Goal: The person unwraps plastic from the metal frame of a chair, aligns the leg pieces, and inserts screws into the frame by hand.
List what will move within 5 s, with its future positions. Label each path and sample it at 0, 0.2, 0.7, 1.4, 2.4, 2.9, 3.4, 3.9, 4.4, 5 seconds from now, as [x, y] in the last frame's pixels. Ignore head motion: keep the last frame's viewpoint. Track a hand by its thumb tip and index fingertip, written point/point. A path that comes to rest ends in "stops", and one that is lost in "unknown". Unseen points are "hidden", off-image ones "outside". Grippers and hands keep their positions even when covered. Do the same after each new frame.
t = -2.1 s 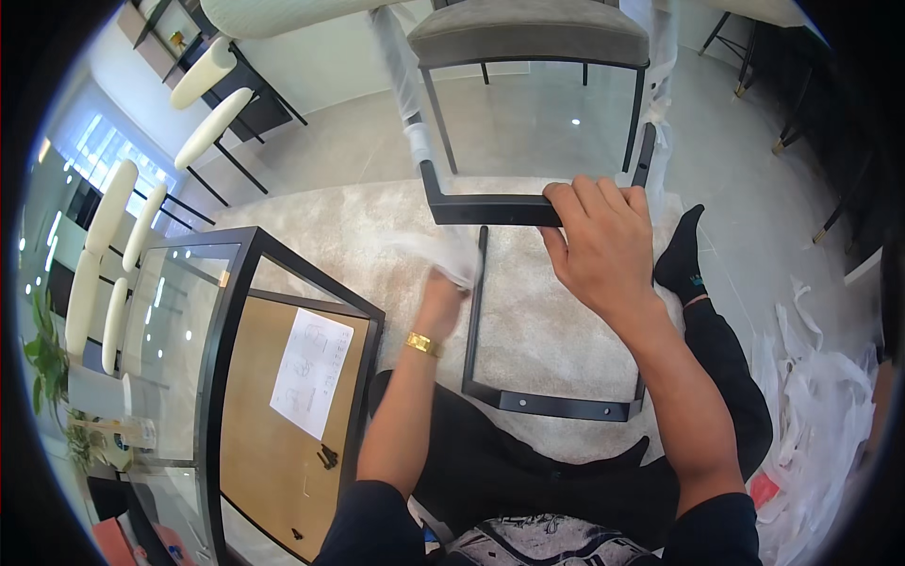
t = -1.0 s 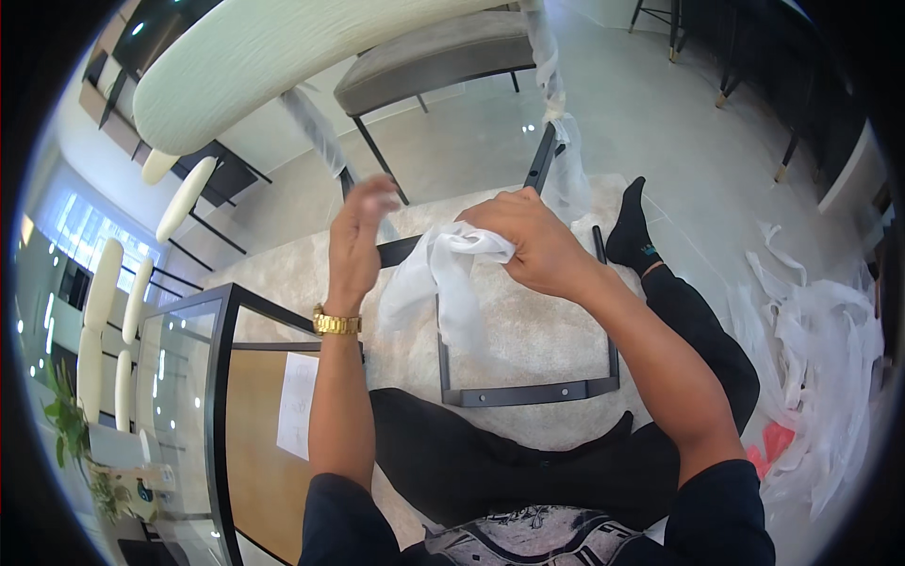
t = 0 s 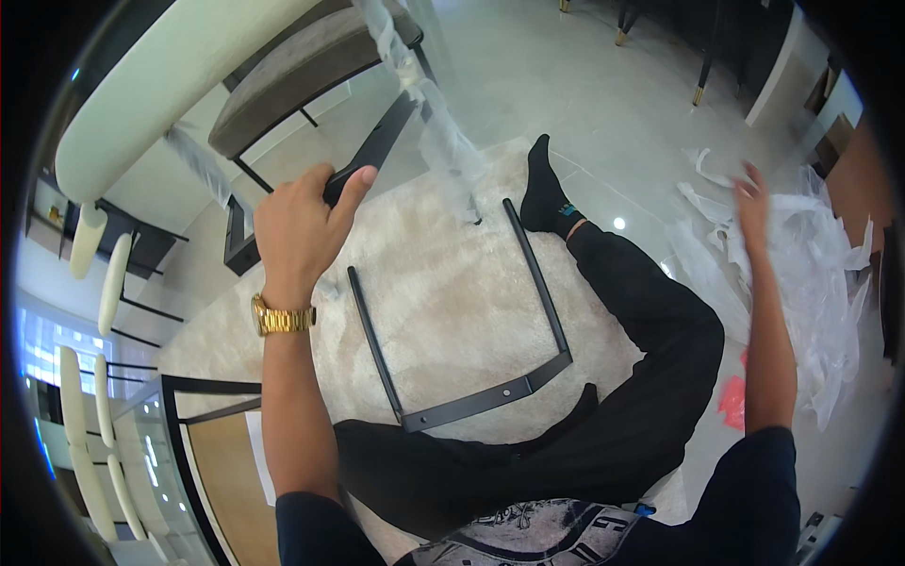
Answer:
black metal chair frame with cream backrest: [353, 173] [357, 185] [361, 245] [349, 231] [370, 263] [368, 253] [363, 246] [363, 248] [370, 251] [372, 255]
long white plastic wrap strip: [431, 113] [431, 113] [439, 90] [514, 146] [411, 85] [401, 89] [417, 84] [413, 87] [444, 83] [445, 83]
left hand: [373, 171]/[324, 205] [380, 180]/[328, 213] [391, 246]/[334, 266] [381, 236]/[327, 255] [411, 261]/[348, 288] [411, 252]/[348, 279] [407, 242]/[342, 270] [408, 245]/[342, 274] [414, 253]/[350, 276] [410, 253]/[356, 276]
right hand: [735, 179]/[744, 163] [502, 124]/[519, 94] [508, 85]/[510, 81] [585, 173]/[564, 180] [445, 96]/[452, 91] [445, 86]/[444, 72] [468, 63]/[469, 61] [442, 71]/[440, 66] [446, 55]/[447, 56] [481, 32]/[480, 26]

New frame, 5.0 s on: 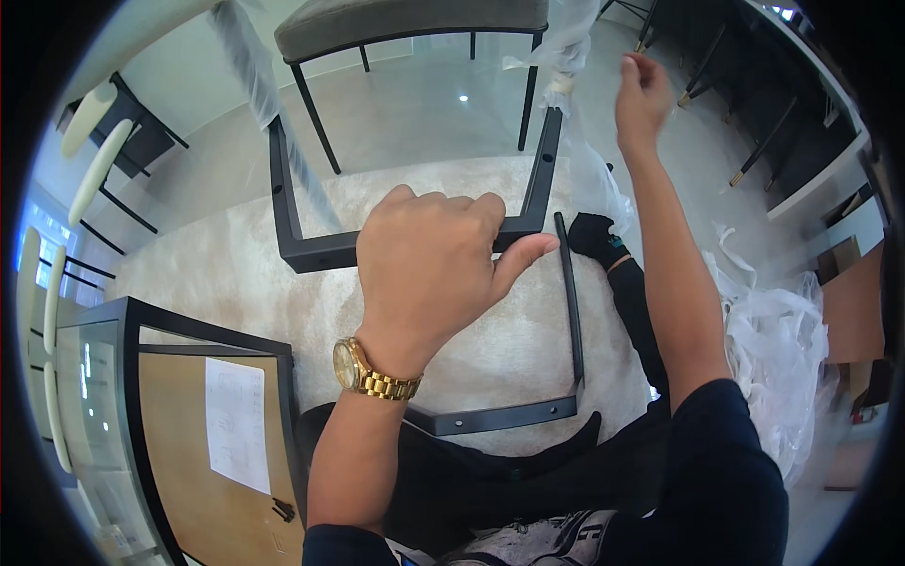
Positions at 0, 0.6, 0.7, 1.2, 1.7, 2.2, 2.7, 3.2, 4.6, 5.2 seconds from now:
black metal chair frame with cream backrest: [502, 233] [504, 178] [494, 173] [465, 177] [475, 177] [354, 184] [342, 181] [462, 179] [471, 155] [497, 213]
long white plastic wrap strip: [566, 85] [569, 83] [579, 87] [556, 72] [570, 104] [583, 85] [581, 76] [584, 73] [564, 60] [610, 116]
left hand: [554, 249]/[467, 250] [556, 194]/[465, 191] [544, 191]/[457, 185] [515, 201]/[420, 198] [529, 193]/[440, 186] [539, 194]/[463, 182] [526, 194]/[449, 175] [521, 196]/[432, 184] [515, 174]/[418, 169] [546, 234]/[451, 229]
right hand: [626, 59]/[624, 53] [561, 70]/[558, 64] [600, 90]/[600, 87] [537, 61]/[532, 58] [551, 66]/[549, 61] [540, 65]/[536, 65] [613, 98]/[614, 92] [659, 119]/[659, 149] [565, 94]/[567, 80] [636, 149]/[640, 154]

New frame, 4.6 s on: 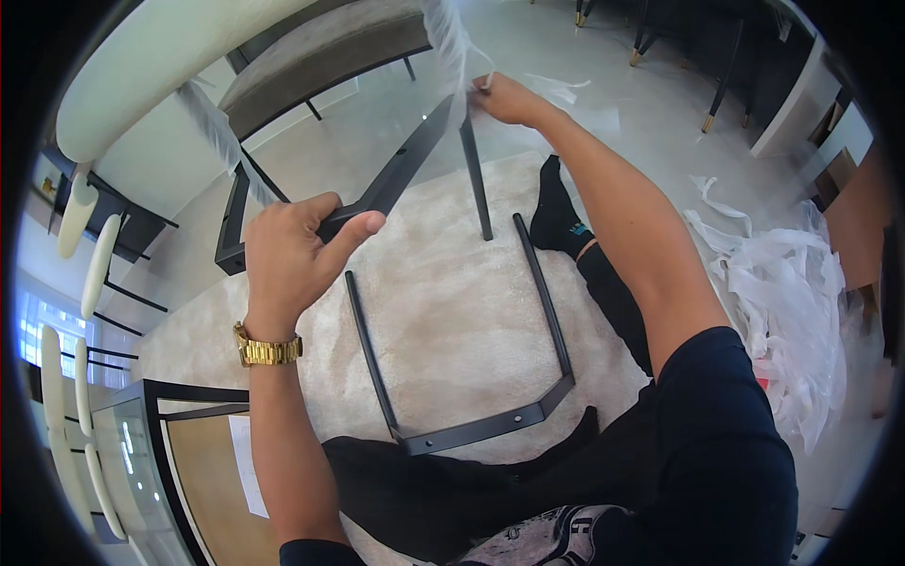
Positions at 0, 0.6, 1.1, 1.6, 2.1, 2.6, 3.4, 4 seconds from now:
black metal chair frame with cream backrest: [346, 216] [375, 262] [399, 258] [408, 251] [417, 255] [452, 290] [435, 301] [437, 296]
long white plastic wrap strip: [460, 71] [508, 113] [507, 123] [499, 111] [503, 122] [519, 55] [517, 63] [495, 42]
left hand: [385, 220]/[312, 242] [422, 268]/[345, 286] [461, 266]/[364, 294] [468, 255]/[381, 282] [477, 261]/[387, 281] [510, 306]/[413, 319] [497, 312]/[399, 333] [501, 306]/[402, 323]
right hand: [468, 104]/[470, 89] [541, 137]/[550, 140] [517, 26]/[510, 0] [477, 13]/[486, 3] [448, 26]/[451, 33] [375, 158]/[382, 123] [564, 7]/[550, 18] [520, 76]/[557, 16]

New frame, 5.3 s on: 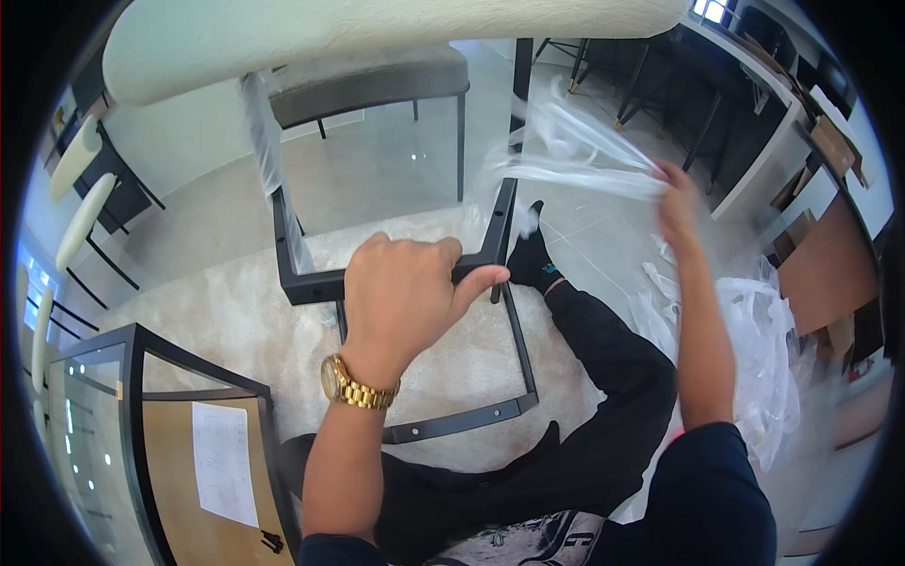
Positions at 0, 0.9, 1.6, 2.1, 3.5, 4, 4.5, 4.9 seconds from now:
black metal chair frame with cream backrest: [464, 266] [437, 259] [454, 268] [435, 266] [502, 324] [491, 375] [481, 382] [484, 361]
long white plastic wrap strip: [580, 153] [730, 335] hidden hidden hidden hidden hidden hidden
long white plastic wrap strip: [269, 163] [269, 163] [269, 163] [269, 163] [282, 170] [283, 197] [267, 210] [246, 228]
left hand: [506, 277]/[431, 285] [457, 269]/[394, 268] [495, 280]/[430, 279] [442, 278]/[407, 249] [196, 76]/[220, 61] [261, 52]/[285, 48] [258, 125]/[279, 118] [198, 195]/[208, 193]
right hand: [656, 185]/[654, 158] [726, 355]/[750, 337] [660, 302]/[662, 272] [488, 216]/[475, 229] [575, 273]/[538, 228] [583, 310]/[548, 259] [577, 313]/[542, 257] [574, 301]/[539, 245]

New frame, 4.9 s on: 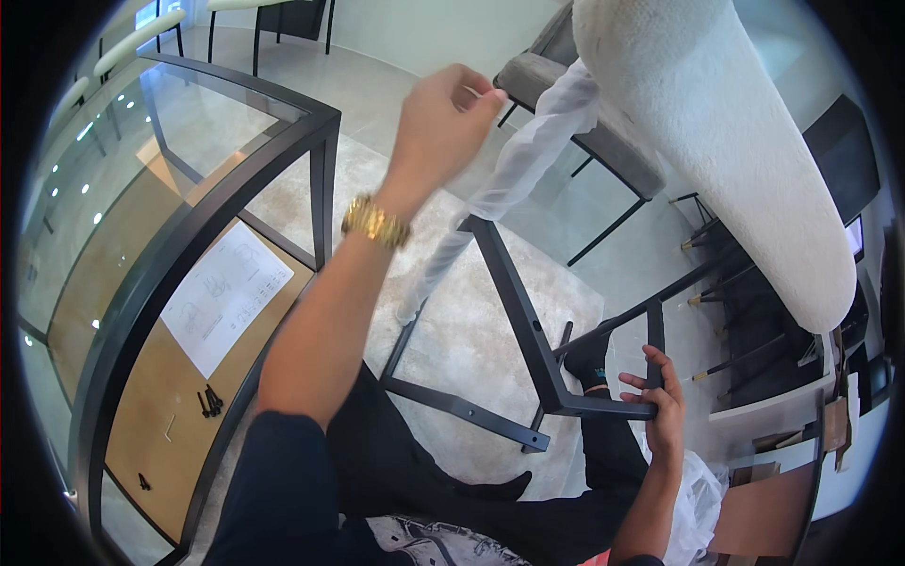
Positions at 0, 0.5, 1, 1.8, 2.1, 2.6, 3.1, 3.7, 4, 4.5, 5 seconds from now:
black metal chair frame with cream backrest: [556, 396] [571, 386] [560, 387] [560, 408] [560, 406] [556, 409] [545, 412] [540, 421] [536, 418] [545, 404] [547, 416]
long white plastic wrap strip: [516, 170] [506, 175] [514, 150] [526, 176] [537, 152] [490, 193] [433, 196] [475, 220] [465, 206] [443, 193] [447, 231]
left hand: [512, 109]/[506, 112] [612, 88]/[629, 79] [490, 79]/[500, 84] [493, 134]/[482, 110] [515, 107]/[505, 94] [450, 207]/[433, 154] [418, 192]/[417, 188] [475, 230]/[479, 189] [448, 219]/[456, 209] [414, 200]/[389, 180] [428, 259]/[417, 235]

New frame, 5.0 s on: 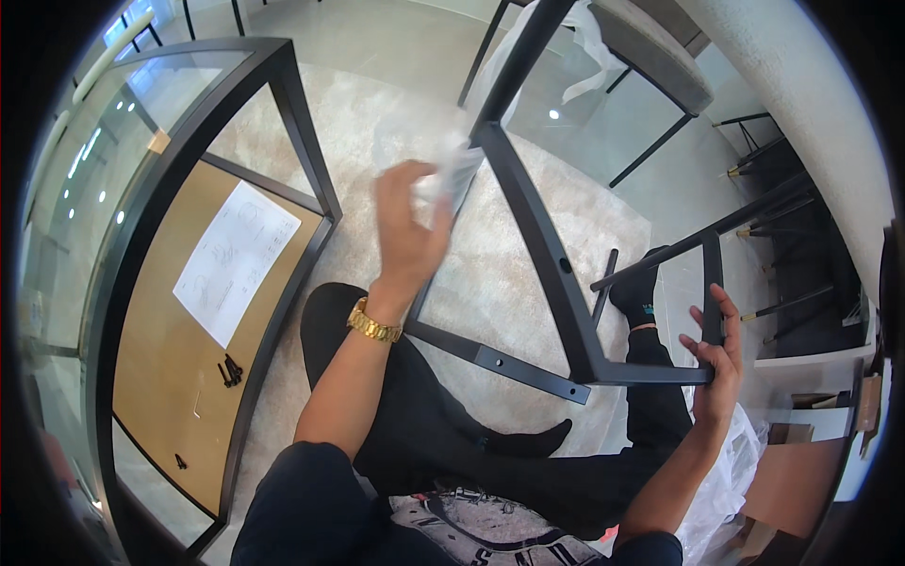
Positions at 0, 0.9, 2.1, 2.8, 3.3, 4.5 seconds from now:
black metal chair frame with cream backrest: [588, 365] [631, 313] [633, 296] [646, 334] [627, 355] [770, 316]
long white plastic wrap strip: [460, 149] [468, 152] [458, 158] [475, 158] [496, 165] [590, 223]
left hand: [438, 183]/[421, 156] [423, 235]/[425, 215] [428, 250]/[418, 246] [425, 234]/[423, 224] [472, 221]/[463, 207] [418, 205]/[415, 205]
right hand: [708, 348]/[714, 291] [641, 342]/[677, 301] [647, 329]/[680, 294] [648, 364]/[690, 346] [694, 199]/[693, 125] [855, 172]/[847, 169]

